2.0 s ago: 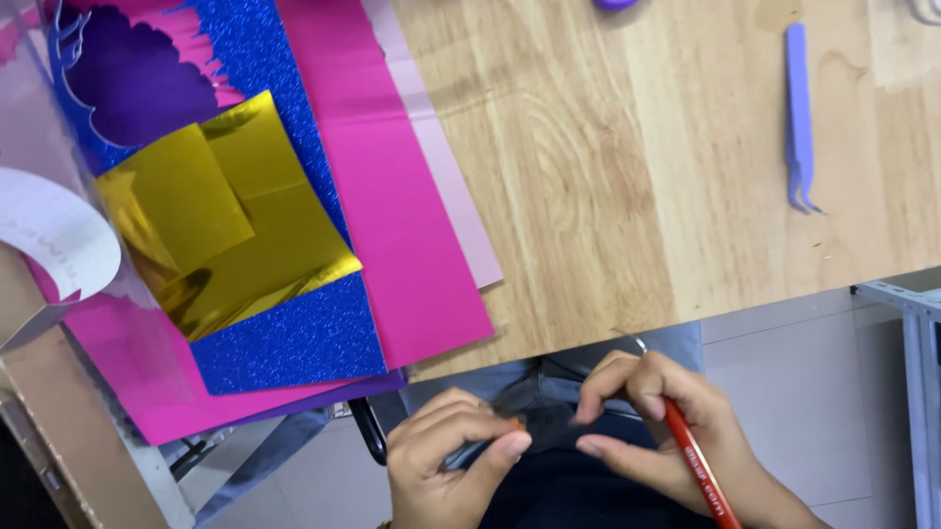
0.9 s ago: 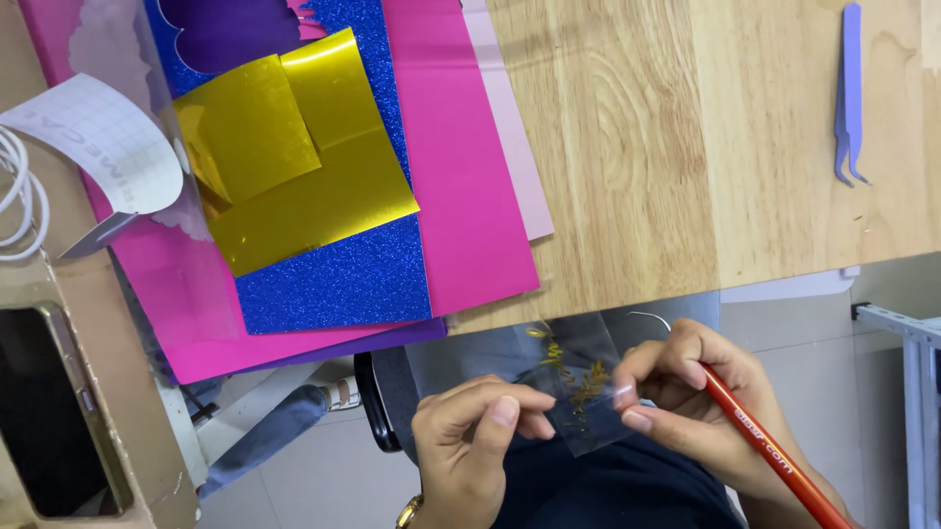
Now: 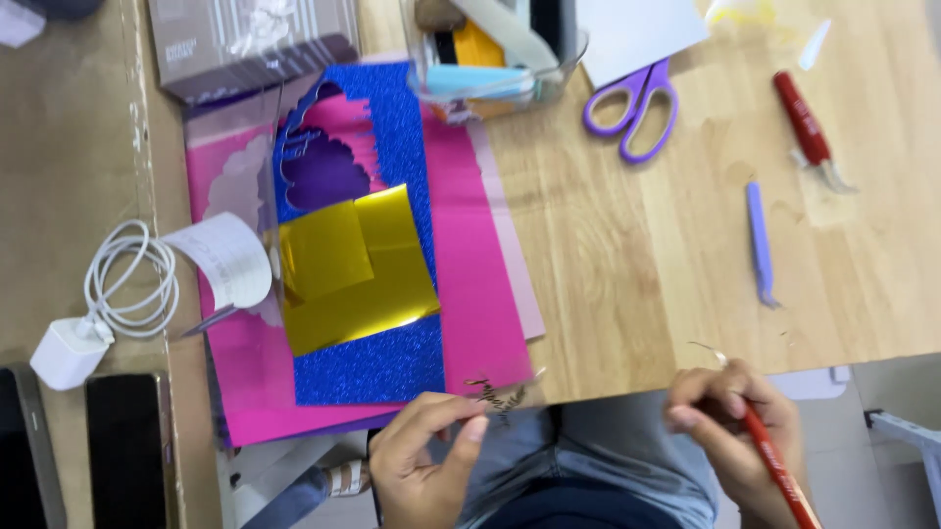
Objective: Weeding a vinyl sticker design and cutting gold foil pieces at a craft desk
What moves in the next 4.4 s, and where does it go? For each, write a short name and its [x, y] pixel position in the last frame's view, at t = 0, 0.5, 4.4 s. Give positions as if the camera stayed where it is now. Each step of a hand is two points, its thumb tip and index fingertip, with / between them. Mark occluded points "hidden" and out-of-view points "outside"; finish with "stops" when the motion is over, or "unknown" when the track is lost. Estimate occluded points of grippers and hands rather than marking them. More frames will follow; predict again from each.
clear film with gold lettering: [503, 394] [734, 127] hidden
red weeding hook tool: [765, 445] outside [649, 351]
small gold foil piece: [326, 250] [326, 250] [418, 420]
left hand: [482, 414]/[485, 409] [710, 126]/[713, 119] [391, 439]/[408, 429]
right hand: [680, 413]/[740, 418] outside [564, 297]/[542, 255]

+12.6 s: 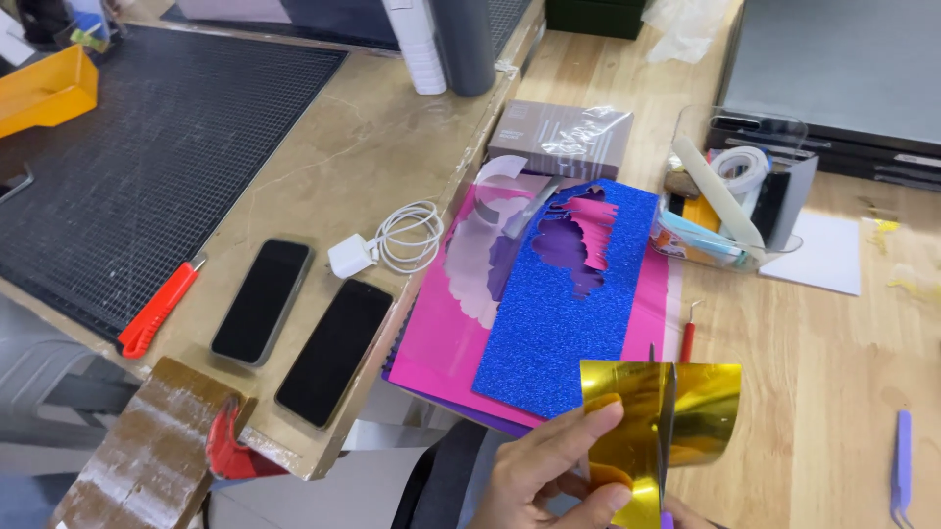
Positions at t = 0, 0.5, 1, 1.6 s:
purple scissors: hidden [655, 460] [590, 411] [845, 395]
small gold foil piece: [626, 438] [638, 410] [561, 368] [478, 369]
gold foil offcut strip: [706, 411] [705, 382] [592, 324] [592, 324]
left hand: [623, 495]/[612, 413] [640, 456]/[632, 384] [568, 399]/[556, 344] [480, 380]/[455, 340]

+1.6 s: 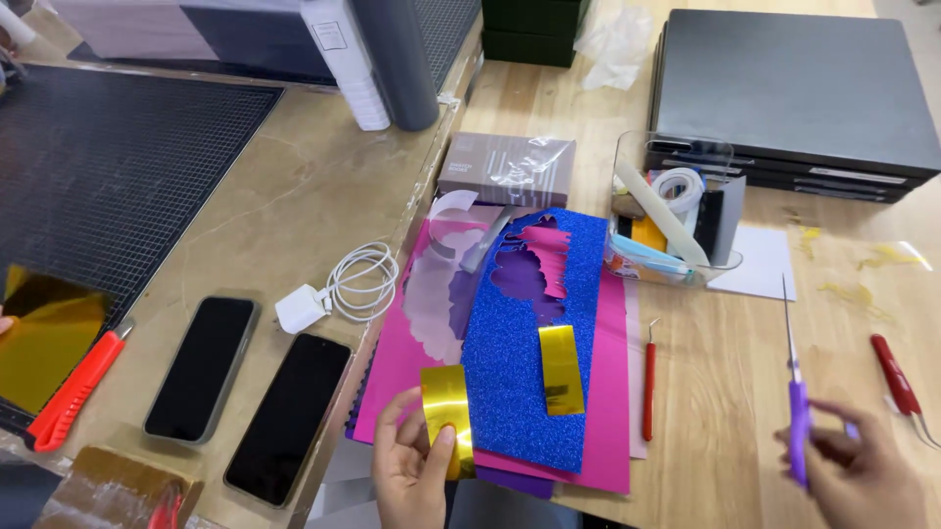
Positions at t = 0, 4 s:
small gold foil piece: [447, 419] [397, 398]
left hand: [450, 431]/[420, 390] [432, 402]/[385, 370]

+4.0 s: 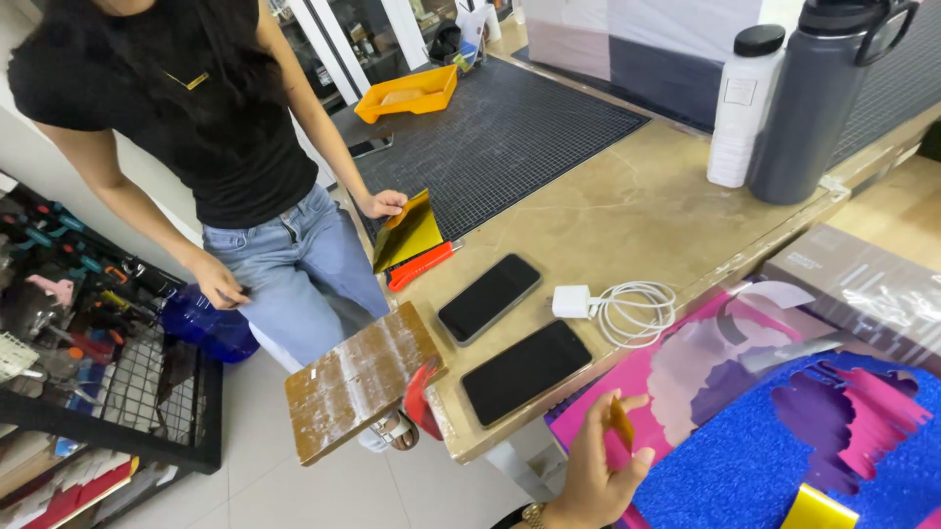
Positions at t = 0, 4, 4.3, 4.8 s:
left hand: [651, 449]/[622, 391] outside outside unknown

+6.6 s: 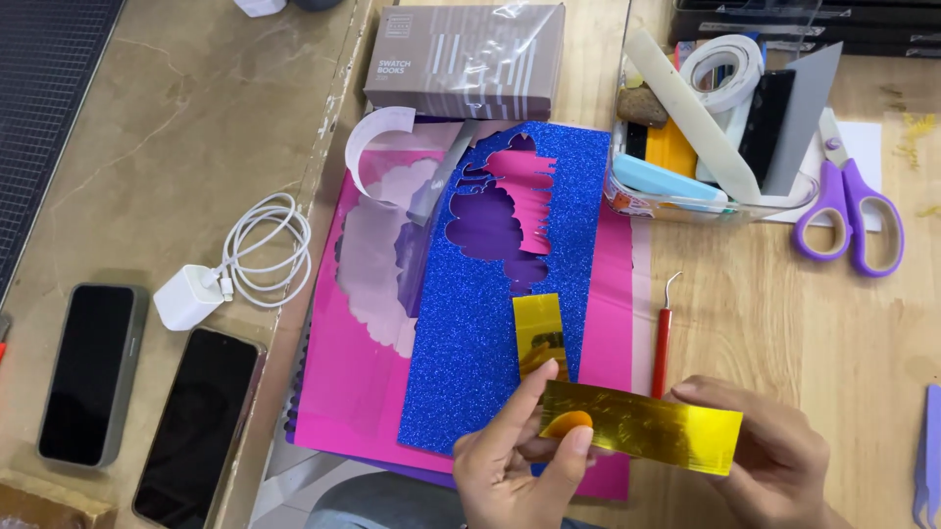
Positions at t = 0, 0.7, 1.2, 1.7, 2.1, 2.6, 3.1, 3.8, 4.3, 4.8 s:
small gold foil piece: [641, 428] [654, 423] [673, 480] [659, 464] [659, 450] [665, 449] [669, 462] [663, 466] stops
left hand: [581, 424]/[548, 368] [613, 450]/[590, 436] [661, 487]/[654, 479] [651, 446]/[635, 425] [690, 485]/[664, 448] [693, 481]/[671, 456] [691, 484]/[669, 458] [687, 483]/[666, 464] stops
right hand: [717, 461]/[691, 393] [718, 418]/[717, 377] [690, 442]/[669, 433] [688, 445]/[685, 424] [673, 491]/[673, 484] [694, 484]/[686, 484] [699, 474]/[682, 483] [689, 475]/[671, 485] stops

